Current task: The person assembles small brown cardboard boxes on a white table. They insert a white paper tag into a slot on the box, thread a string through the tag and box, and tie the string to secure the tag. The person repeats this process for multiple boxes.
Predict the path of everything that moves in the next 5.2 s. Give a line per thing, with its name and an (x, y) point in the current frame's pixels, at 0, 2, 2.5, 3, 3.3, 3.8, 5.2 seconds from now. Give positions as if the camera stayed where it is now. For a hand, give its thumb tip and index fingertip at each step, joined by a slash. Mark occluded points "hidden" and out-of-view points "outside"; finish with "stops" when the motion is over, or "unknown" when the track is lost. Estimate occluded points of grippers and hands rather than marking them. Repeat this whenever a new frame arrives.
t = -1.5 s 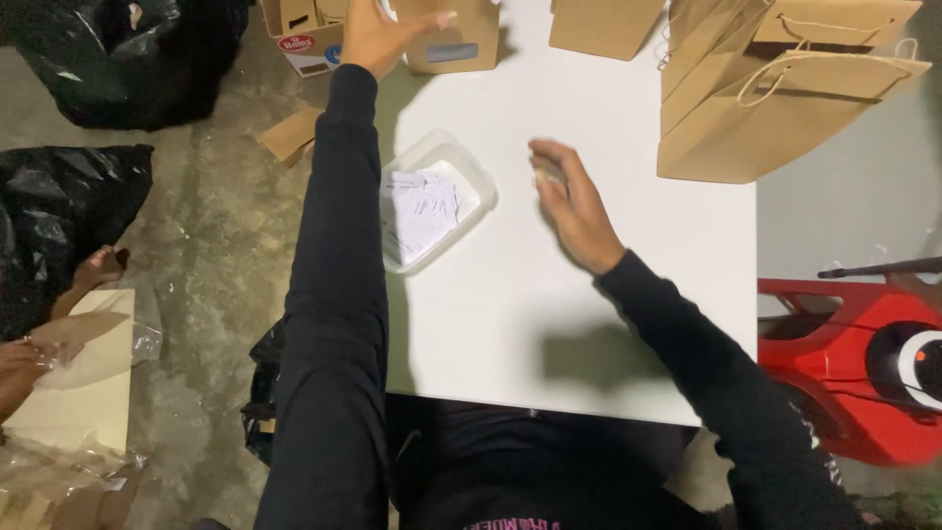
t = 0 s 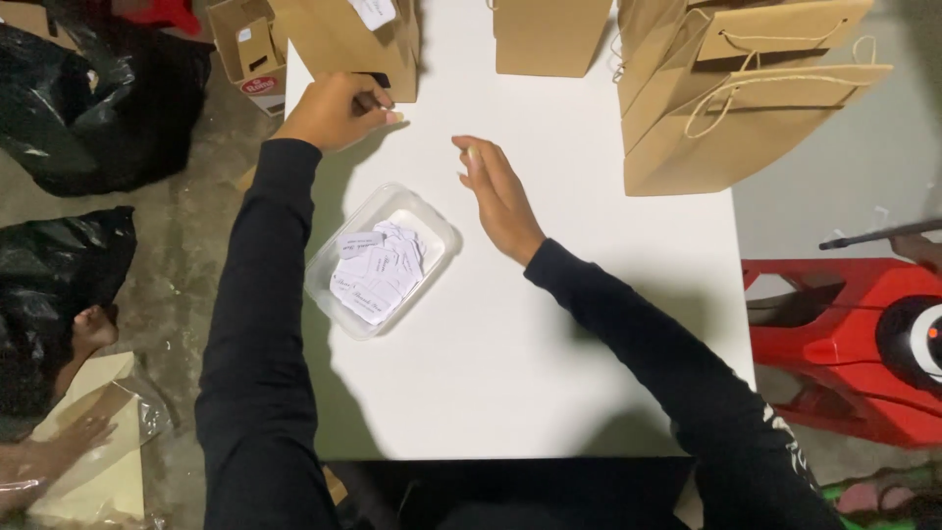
brown cardboard gift box with window: (729, 132) (729, 132) (657, 126) (605, 248) (542, 438) (551, 408) (525, 463)
twine string: (751, 91) (751, 91) (686, 53) (709, 251) (590, 318) (548, 293) (530, 314)
right hand: (473, 155)/(453, 142) (636, 292)/(623, 283) (620, 134)/(686, 56) (589, 299)/(622, 298) (593, 379)/(599, 364) (585, 347)/(598, 311) (539, 388)/(510, 360)

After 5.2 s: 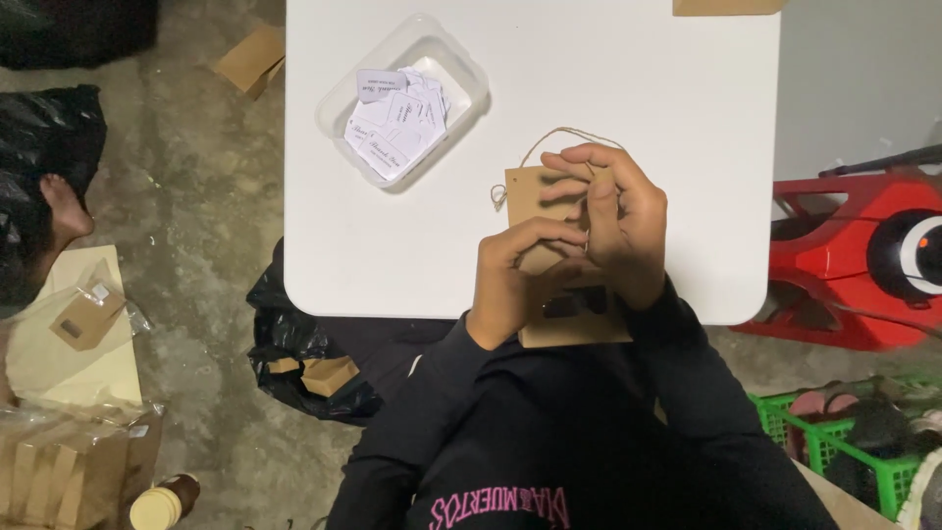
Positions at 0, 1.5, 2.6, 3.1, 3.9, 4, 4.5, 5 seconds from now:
white paper tag: (381, 84) hidden (565, 239) (566, 246) (572, 272) (587, 262) (598, 249) (608, 236)
twine string: (577, 135) (587, 139) (599, 139) stops
left hand: (589, 263)/(586, 237) (346, 75)/(373, 74) (562, 233)/(563, 214) (567, 237)/(570, 220) (569, 246)/(573, 247) (567, 245)/(572, 247) (540, 243)/(546, 255) (553, 261)/(552, 271)
right hand: (604, 169)/(566, 159) (560, 247)/(563, 256) (596, 231)/(591, 248) (601, 233)/(593, 248) (587, 248)/(582, 255) (599, 254)/(591, 232) (569, 260)/(572, 260) (565, 285)/(566, 250)

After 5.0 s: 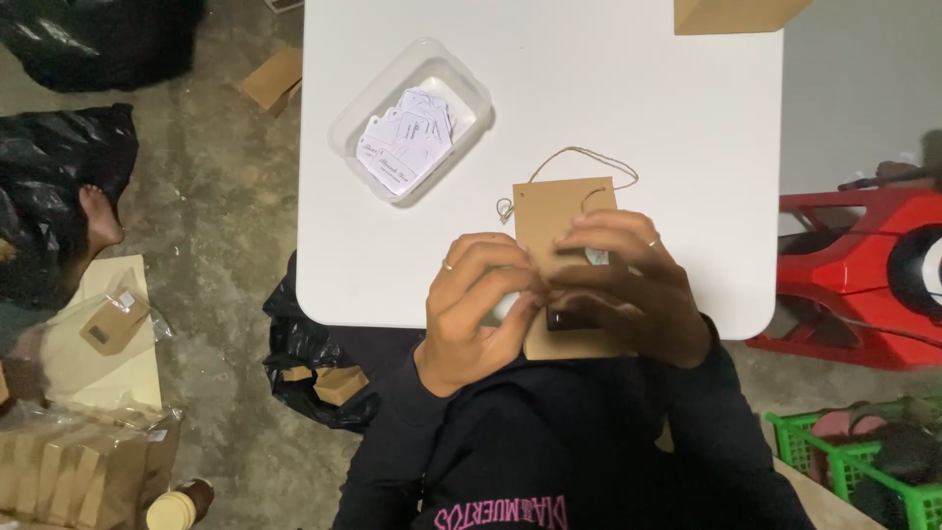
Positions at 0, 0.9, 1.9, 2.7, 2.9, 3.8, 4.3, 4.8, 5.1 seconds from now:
brown cardboard gift box with window: (571, 268) (569, 276) (569, 274) (565, 280) (563, 281) (561, 287) stops
twine string: (595, 156) (572, 154) (602, 161) (620, 181) (624, 185) (611, 178) (605, 176) (608, 183) (610, 188)
left hand: (542, 279)/(541, 288) (507, 216)/(502, 193) (508, 214)/(510, 197) (492, 207)/(500, 204) (478, 200)/(488, 200) (489, 212)/(499, 211) (537, 228)/(511, 209) (514, 207)/(495, 185) (516, 213)/(490, 180)
right hand: (557, 301)/(558, 267) (527, 194)/(532, 198) (528, 195)/(524, 192) (506, 216)/(512, 199) (497, 233)/(514, 198) (505, 222)/(514, 212) (508, 221)/(519, 210) (508, 225)/(523, 220) (511, 234)/(513, 216)

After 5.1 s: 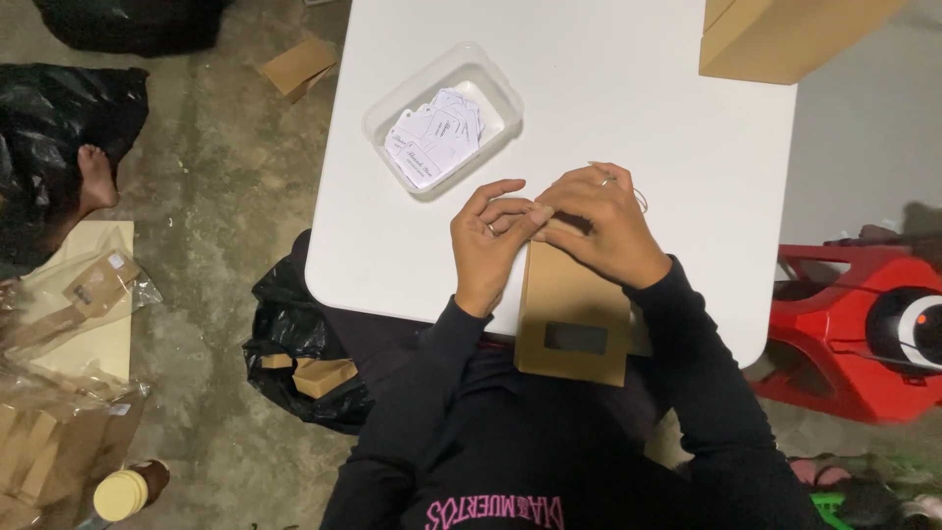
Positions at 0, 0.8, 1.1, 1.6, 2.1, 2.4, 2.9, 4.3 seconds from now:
brown cardboard gift box with window: (574, 293) (583, 299) (584, 303) (581, 300) (596, 286) (586, 301) (571, 290) (555, 302)
white paper tag: hidden hidden hidden (626, 266) (626, 227) hidden hidden (618, 281)
twine string: (639, 200) hidden hidden (558, 214) (598, 197) (576, 192) (542, 185) (566, 205)
left hand: (546, 213)/(524, 179) (571, 235)/(553, 169) (561, 222)/(568, 230) (565, 221)/(568, 214) (559, 203)/(565, 207) (555, 211)/(550, 213) (510, 163)/(525, 183) (555, 175)/(572, 193)
right hand: (536, 233)/(541, 216) (556, 210)/(566, 218) (557, 203)/(562, 211) (571, 196)/(572, 201) (508, 270)/(512, 282) (556, 217)/(558, 228) (566, 187)/(569, 191) (565, 182)/(564, 188)

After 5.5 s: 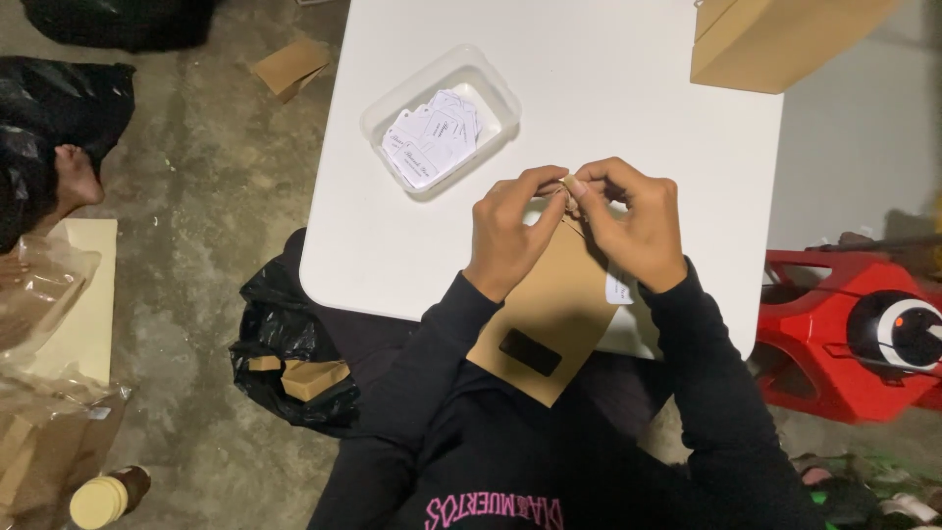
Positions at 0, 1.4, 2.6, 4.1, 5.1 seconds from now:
brown cardboard gift box with window: (551, 306) (555, 310) (549, 325) (553, 294) (582, 287)
white paper tag: (620, 289) hidden (618, 303) (627, 265) (655, 286)
twine string: (570, 206) (568, 201) (558, 211) (586, 200) (625, 208)
left hand: (561, 191)/(566, 174) (557, 199)/(561, 193) (557, 190)/(569, 189) (582, 243)/(563, 179) (584, 253)/(553, 234)
right hand: (572, 180)/(572, 183) (573, 200)/(583, 191) (572, 184)/(577, 196) (622, 188)/(617, 174) (690, 207)/(714, 173)

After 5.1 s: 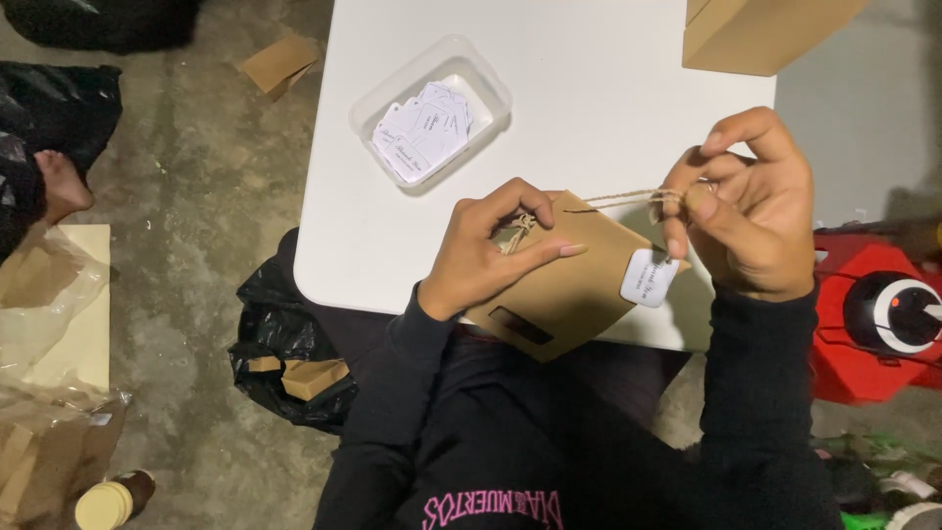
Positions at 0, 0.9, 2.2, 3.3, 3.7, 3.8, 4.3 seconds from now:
brown cardboard gift box with window: (574, 280) (590, 265) (569, 269) (578, 259) (587, 251) (586, 250) (574, 248)
white paper tag: (648, 277) (668, 285) hidden hidden (661, 268) (657, 269) (650, 270)
twine string: (615, 199) (616, 211) (566, 226) (549, 218) (628, 191) (627, 189) (615, 200)
left hand: (576, 245)/(543, 227) (583, 245)/(545, 217) (523, 213)/(522, 232) (587, 241)/(560, 182) (570, 222)/(552, 191) (564, 221)/(542, 192) (539, 212)/(516, 199)
right hand: (681, 196)/(704, 161) (695, 198)/(718, 168) (588, 211)/(583, 218) (609, 188)/(621, 177) (754, 168)/(763, 163) (767, 157)/(775, 146) (698, 182)/(723, 169)

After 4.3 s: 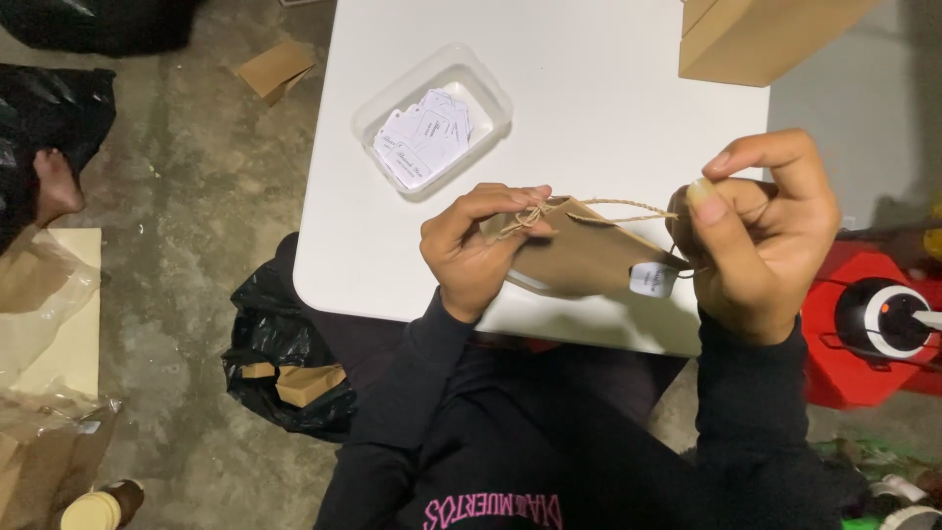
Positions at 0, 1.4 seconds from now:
twine string: (618, 209) (601, 194)
left hand: (543, 220)/(520, 207) (525, 211)/(510, 215)
right hand: (699, 192)/(722, 180) (656, 178)/(658, 202)

